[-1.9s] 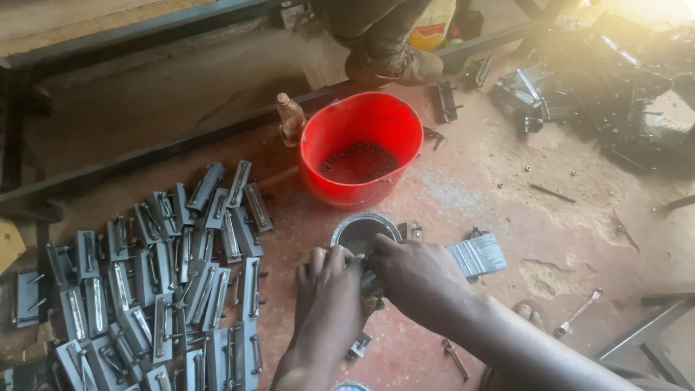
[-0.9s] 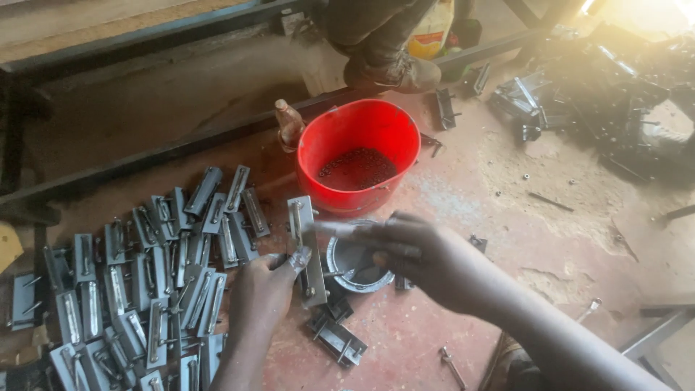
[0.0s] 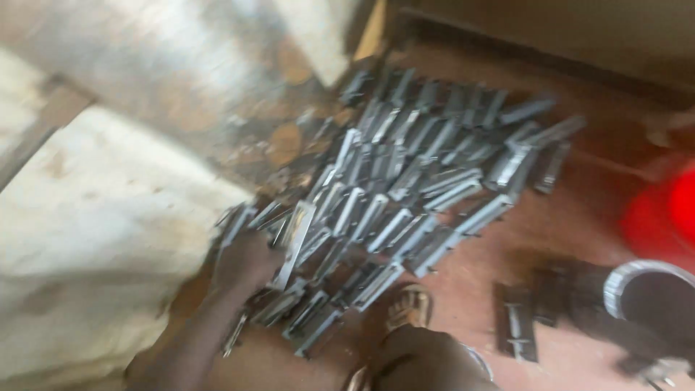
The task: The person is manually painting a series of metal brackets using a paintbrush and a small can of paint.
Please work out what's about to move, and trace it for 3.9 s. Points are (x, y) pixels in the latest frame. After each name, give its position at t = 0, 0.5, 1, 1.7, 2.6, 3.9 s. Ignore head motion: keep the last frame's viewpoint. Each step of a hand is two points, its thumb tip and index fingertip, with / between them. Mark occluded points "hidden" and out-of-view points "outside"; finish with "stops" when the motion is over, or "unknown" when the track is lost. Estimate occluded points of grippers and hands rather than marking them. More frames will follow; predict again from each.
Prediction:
grey metal bracket with bolts: (291, 245) (232, 371) hidden hidden hidden hidden
metal angle bracket with holes: (516, 323) (516, 323) (516, 323) (491, 336) (691, 332) outside
thin metal strip with bolts: (515, 329) (515, 329) (515, 329) (478, 337) (637, 331) (633, 304)
left hand: (287, 252)/(275, 257) (231, 385)/(216, 390) (324, 309)/(315, 292) (533, 286)/(523, 269) outside/(689, 295) (661, 280)/(668, 281)

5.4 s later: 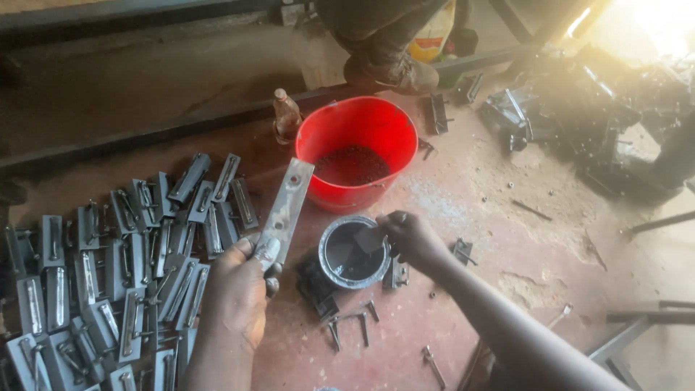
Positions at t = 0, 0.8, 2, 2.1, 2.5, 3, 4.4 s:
paintbrush coated in grey paint: (375, 234) (360, 249) (397, 217) (384, 217) (371, 217) (416, 199) (402, 197)
metal angle bracket with holes: (283, 214) (274, 216) (324, 238) (331, 243) (319, 243) (312, 231) (316, 233)
left hand: (268, 264)/(278, 240) (248, 245)/(259, 245) (284, 251)/(298, 245) (288, 259)/(308, 249) (288, 254)/(300, 239) (264, 235)/(270, 235) (270, 242)/(279, 238)
right hand: (385, 229)/(379, 236) (362, 254)/(350, 242) (433, 197)/(419, 214) (419, 194)/(406, 212) (402, 193)/(391, 207) (442, 177)/(434, 189) (431, 177)/(419, 189)

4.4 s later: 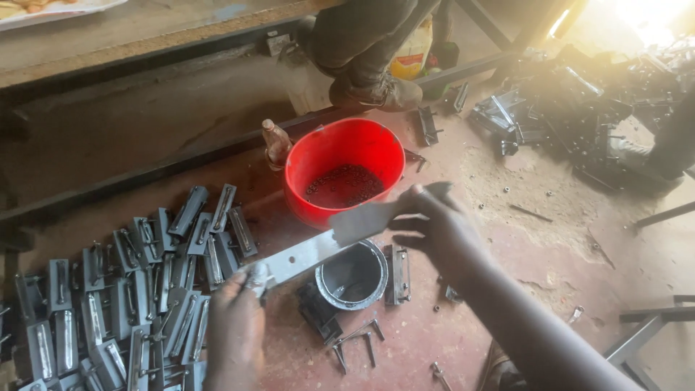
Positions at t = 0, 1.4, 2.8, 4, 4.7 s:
paintbrush coated in grey paint: (382, 215) (355, 231) (350, 231) (398, 184) (409, 176)
left hand: (258, 271)/(267, 265) (266, 271)/(267, 263) (272, 271)/(276, 268) (257, 278)/(265, 277) (247, 288)/(247, 269)
right hand: (407, 193)/(398, 206) (384, 215)/(370, 215) (381, 214)/(366, 216) (425, 179)/(414, 173) (443, 165)/(433, 163)

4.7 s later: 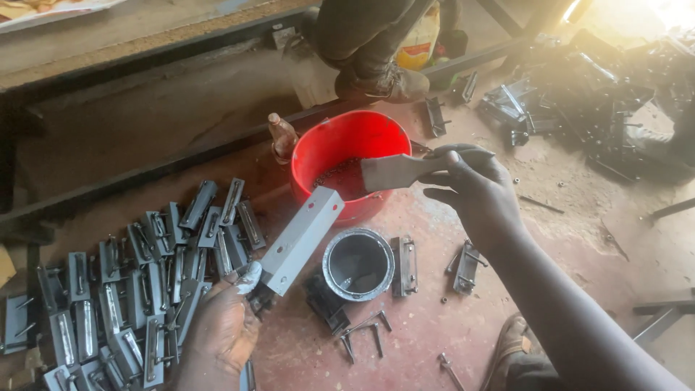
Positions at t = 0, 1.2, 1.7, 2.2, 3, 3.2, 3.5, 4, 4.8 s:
paintbrush coated in grey paint: (415, 168) (364, 198) (328, 243) (358, 222) (356, 215) (382, 196) (391, 194) (352, 212) (354, 224)
metal angle bracket with holes: (300, 241) (288, 270) (315, 269) (297, 258) (304, 251) (298, 251) (299, 252) (296, 252) (305, 238)
left hand: (256, 279)/(256, 261) (238, 300)/(237, 290) (271, 292)/(275, 280) (261, 288)/(261, 274) (267, 277)/(268, 269) (259, 285)/(261, 273) (254, 283)/(255, 271) (252, 276)/(249, 263) (267, 259)/(269, 247)
right hand: (449, 156)/(439, 155) (399, 194)/(385, 190) (346, 235)/(340, 231) (371, 220)/(366, 214) (386, 202)/(377, 195) (404, 188)/(396, 187) (411, 186)/(402, 183) (390, 201)/(378, 194) (383, 197)/(378, 207)

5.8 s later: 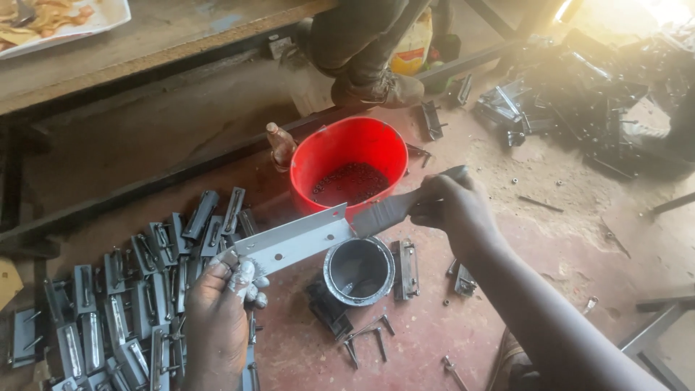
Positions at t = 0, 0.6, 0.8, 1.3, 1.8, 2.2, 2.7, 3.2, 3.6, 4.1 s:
paintbrush coated in grey paint: (402, 205) (400, 206) (355, 226) (346, 215) (368, 196) (383, 201) (351, 219) (376, 205) (364, 224) (391, 230)
metal angle bracket with holes: (293, 241) (294, 244) (306, 243) (304, 241) (310, 243) (312, 245) (313, 249) (306, 252) (298, 250) (302, 247)
left hand: (249, 263)/(254, 258) (249, 266)/(248, 262) (264, 262)/(268, 257) (266, 264)/(269, 253) (272, 266)/(268, 262) (276, 270)/(270, 263) (270, 272)/(266, 259) (258, 278)/(254, 267) (256, 266)/(258, 257) (262, 267)/(262, 253)
right hand: (425, 184)/(426, 186) (419, 183)/(420, 184) (385, 199)/(382, 202) (381, 192)/(376, 192) (401, 175)/(396, 176) (404, 185)/(401, 183) (377, 200)/(371, 196) (403, 186)/(399, 183) (393, 194)/(388, 197) (398, 206)/(390, 204)

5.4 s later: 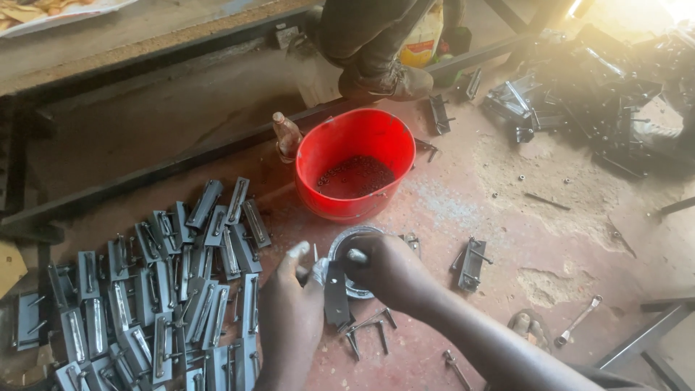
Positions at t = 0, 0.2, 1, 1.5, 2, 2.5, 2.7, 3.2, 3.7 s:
paintbrush coated in grey paint: hidden hidden (344, 245) (373, 193) (386, 192) (307, 275) (321, 273) (438, 320) (418, 346)
metal angle bracket with holes: (336, 291) (341, 296) (308, 266) (299, 249) (309, 234) (281, 224) (270, 230) (298, 235) (301, 242)
left hand: (315, 273)/(304, 241) (323, 289)/(332, 276) (281, 279)/(293, 271) (257, 284)/(264, 268) (270, 281)/(268, 263) (248, 265)/(253, 265) (237, 271)/(236, 270) (263, 263)/(266, 251) (271, 260)/(282, 259)
right hand: (343, 268)/(348, 272) (342, 285)/(354, 284) (355, 222)/(354, 239) (391, 197)/(377, 193) (406, 184)/(394, 180) (321, 297)/(314, 280) (351, 257)/(330, 263) (374, 326)/(393, 330) (377, 340)/(378, 320)

